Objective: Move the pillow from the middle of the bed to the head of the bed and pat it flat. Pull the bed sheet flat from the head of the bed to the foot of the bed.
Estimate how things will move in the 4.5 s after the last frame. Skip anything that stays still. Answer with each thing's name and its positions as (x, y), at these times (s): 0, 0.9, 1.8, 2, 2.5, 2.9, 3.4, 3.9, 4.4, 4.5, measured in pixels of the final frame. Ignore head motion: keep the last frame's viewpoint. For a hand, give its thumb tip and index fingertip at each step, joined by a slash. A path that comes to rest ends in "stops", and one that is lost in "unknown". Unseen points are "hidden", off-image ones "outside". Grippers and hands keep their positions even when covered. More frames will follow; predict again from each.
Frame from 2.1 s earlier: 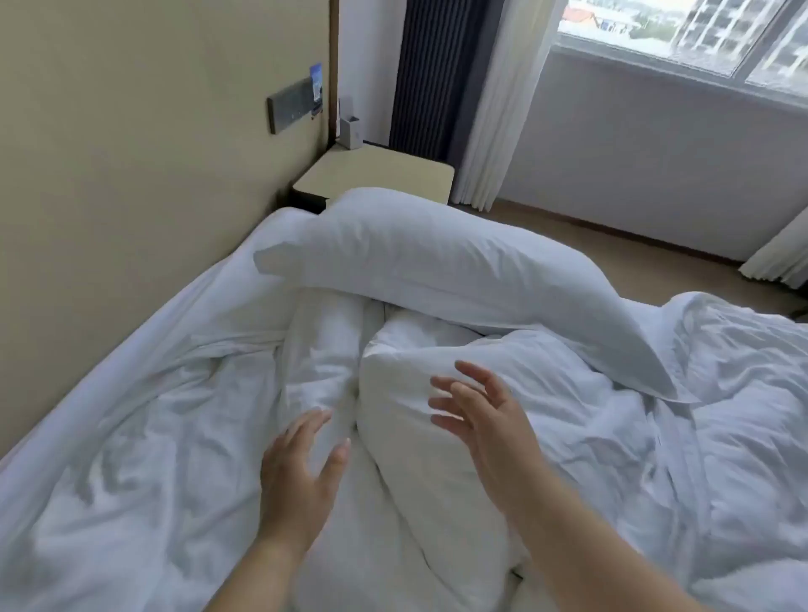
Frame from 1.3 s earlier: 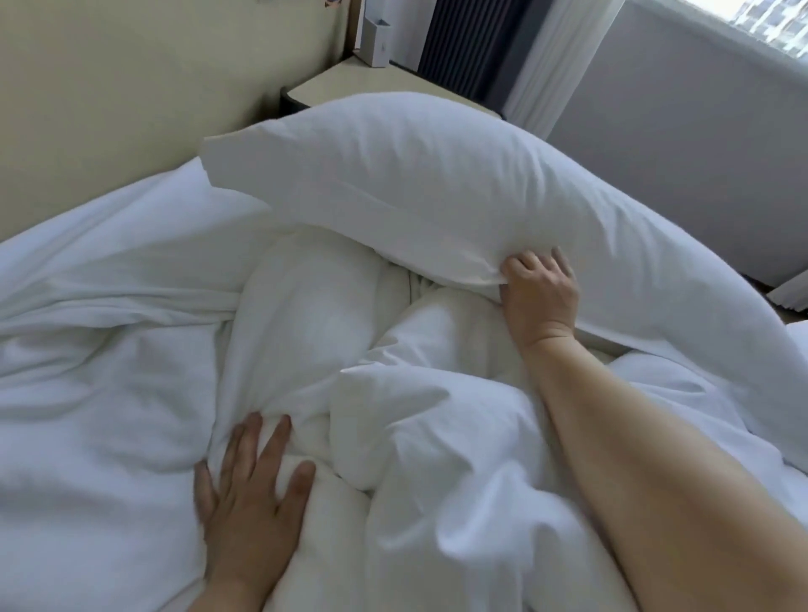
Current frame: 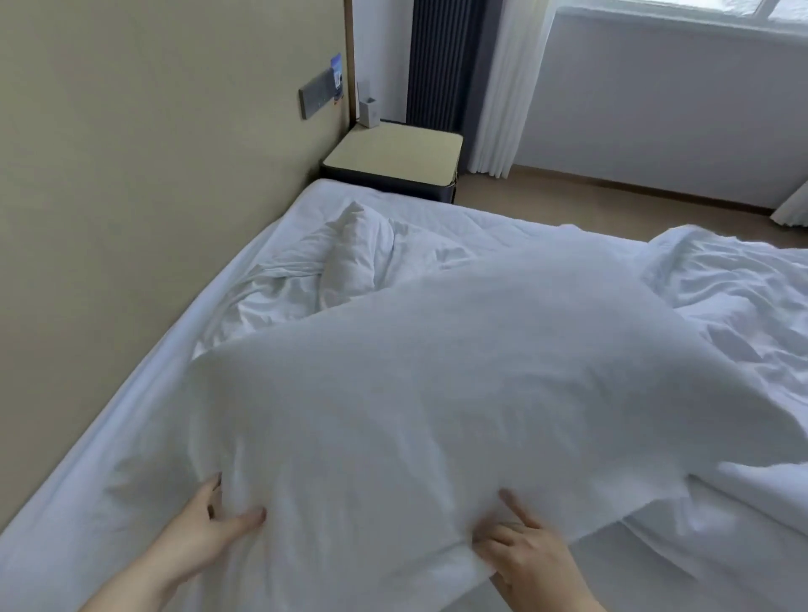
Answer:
white pillow: (442, 410) (438, 443) outside hidden hidden hidden hidden hidden hidden hidden
left hand: (269, 513)/(246, 474) (413, 367)/(402, 355) outside unknown
right hand: (499, 555)/(487, 567) (497, 489)/(543, 485) (630, 583)/(619, 576) outside unknown

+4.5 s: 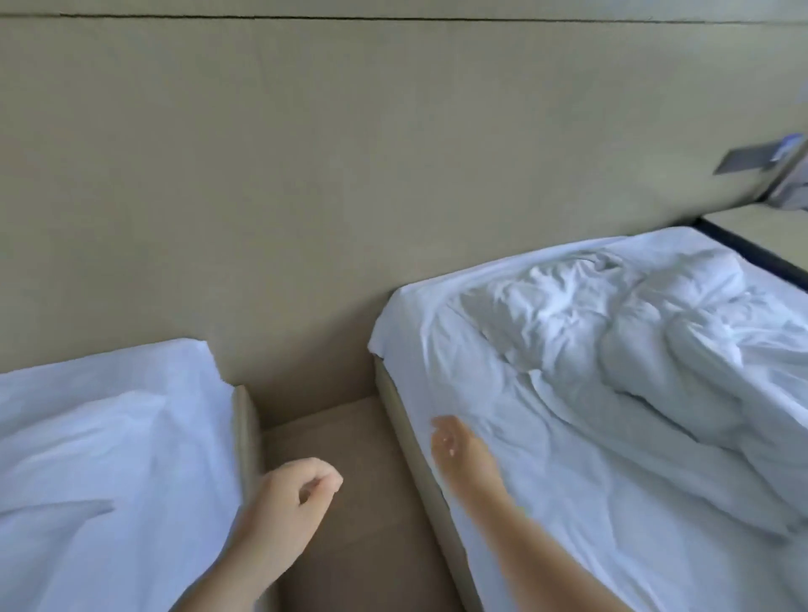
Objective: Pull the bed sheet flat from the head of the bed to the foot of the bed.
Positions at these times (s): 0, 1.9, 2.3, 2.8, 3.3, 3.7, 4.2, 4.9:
white duvet: (694, 404) (635, 356) (656, 386) (711, 416) outside outside outside outside
left hand: (335, 475)/(348, 492) (402, 307)/(410, 314) (462, 330)/(466, 306) (480, 354)/(484, 333) (638, 518)/(639, 511) outside outside outside
right hand: (437, 429)/(429, 413) (484, 416)/(476, 418) (540, 469)/(577, 428) (561, 434)/(573, 420) (640, 584)/(698, 574) outside outside unknown

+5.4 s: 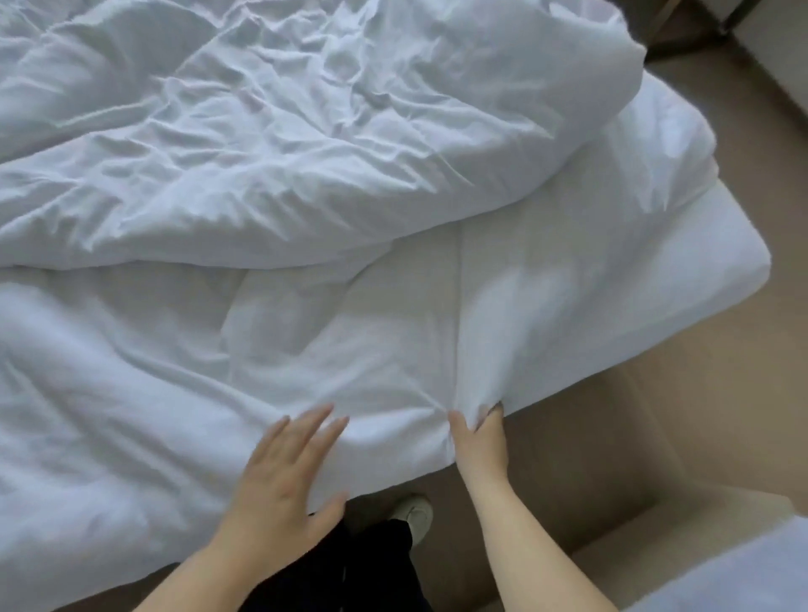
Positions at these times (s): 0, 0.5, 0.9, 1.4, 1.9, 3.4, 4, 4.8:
white duvet: (215, 215) (318, 159) (422, 137) (525, 138) (566, 142) (614, 77) (664, 3) outside
left hand: (351, 485)/(352, 417) (523, 384)/(506, 328) (557, 310)/(552, 277) (626, 364)/(618, 343) (723, 348)/(651, 309) (723, 172)/(689, 175) (762, 155)/(730, 153) outside/(793, 193)
right hand: (451, 403)/(483, 390) (563, 298)/(594, 294) (614, 217)/(627, 229) (723, 297)/(707, 312) (795, 210)/outside (800, 157)/(768, 148) (667, 93)/(637, 107) (732, 67)/(739, 64)

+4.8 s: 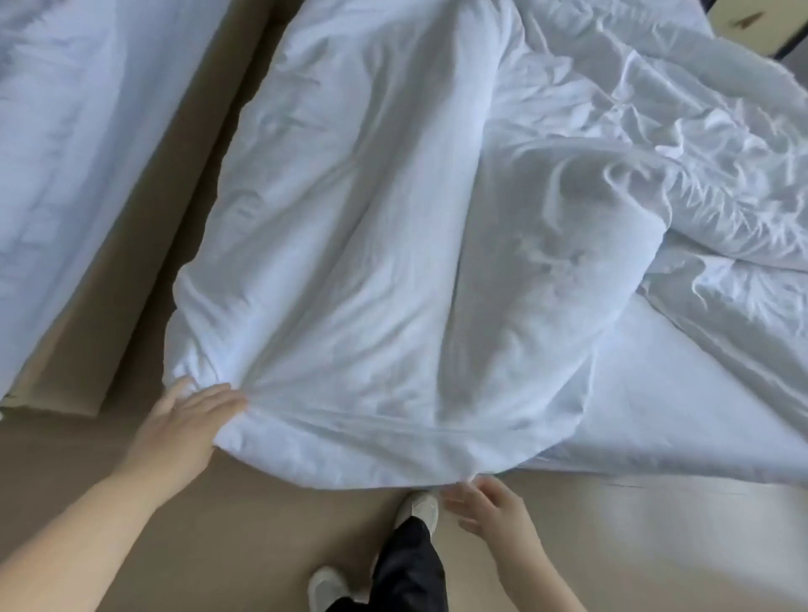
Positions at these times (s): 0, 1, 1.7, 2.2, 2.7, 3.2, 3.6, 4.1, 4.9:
white duvet: (467, 189) (502, 255) (622, 230) (639, 194) (741, 223) (678, 247) (762, 270) (753, 236) outside
left hand: (159, 475)/(241, 418) (299, 470)/(340, 444) (660, 467)/(658, 425) (627, 334)/(616, 307) (704, 393)/(670, 374) (687, 447)/(683, 375) (751, 489)/(752, 473) outside/(792, 427) outside
right hand: (459, 487)/(457, 489) (552, 468)/(566, 498) (715, 421)/(730, 405) (773, 361)/(767, 353) outside (782, 494)/(790, 421) outside outside outside

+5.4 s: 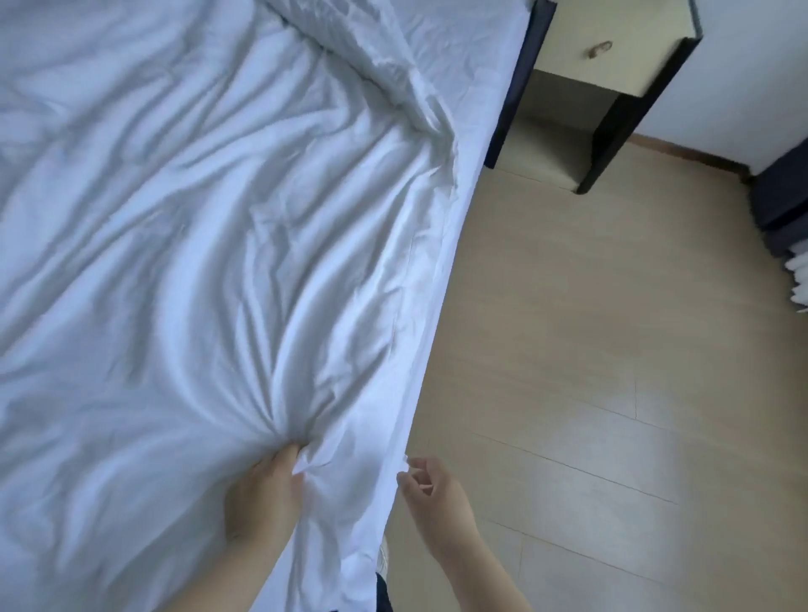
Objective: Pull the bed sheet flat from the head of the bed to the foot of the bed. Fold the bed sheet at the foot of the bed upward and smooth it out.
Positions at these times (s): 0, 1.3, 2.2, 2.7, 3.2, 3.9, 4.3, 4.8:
white duvet: (164, 227) (195, 234) (195, 234) (195, 234) (268, 116) (361, 38) (377, 23) outside
left hand: (295, 540)/(302, 488) (331, 550)/(265, 604) (308, 423)/(271, 430) (436, 154)/(386, 167) (391, 176)/(380, 192) (497, 158)/(480, 125) (470, 69)/(443, 88) (441, 66)/(419, 96)
right hand: (402, 465)/(405, 447) (415, 369)/(405, 323) (404, 298)/(381, 276) (437, 138)/(427, 127) (368, 106)/(362, 87) (508, 110)/(498, 112) (431, 34)/(422, 7) outside

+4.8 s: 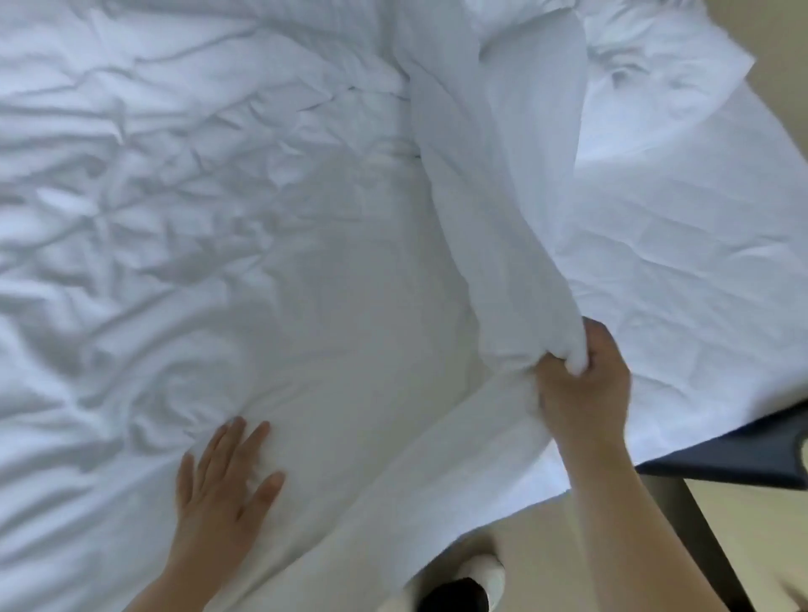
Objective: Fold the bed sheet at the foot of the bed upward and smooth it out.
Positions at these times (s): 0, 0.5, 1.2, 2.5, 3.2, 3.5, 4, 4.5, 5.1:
white duvet: (265, 202) (347, 216) (411, 183) (753, 121) (640, 133) (592, 153) (535, 185) stops
left hand: (281, 456)/(272, 426) (447, 443)/(387, 364) (465, 382)/(402, 325) (795, 245)/(728, 206) (662, 201)/(641, 157) (666, 188)/(629, 193) (742, 201)/(707, 183) (664, 290)/(664, 265) (784, 395)/(730, 374)
right hand: (541, 349)/(547, 327) (573, 466)/(649, 388) (801, 278)/(793, 254) outside (786, 152)/outside (782, 169)/(789, 167) outside (735, 198)/(749, 179) outside

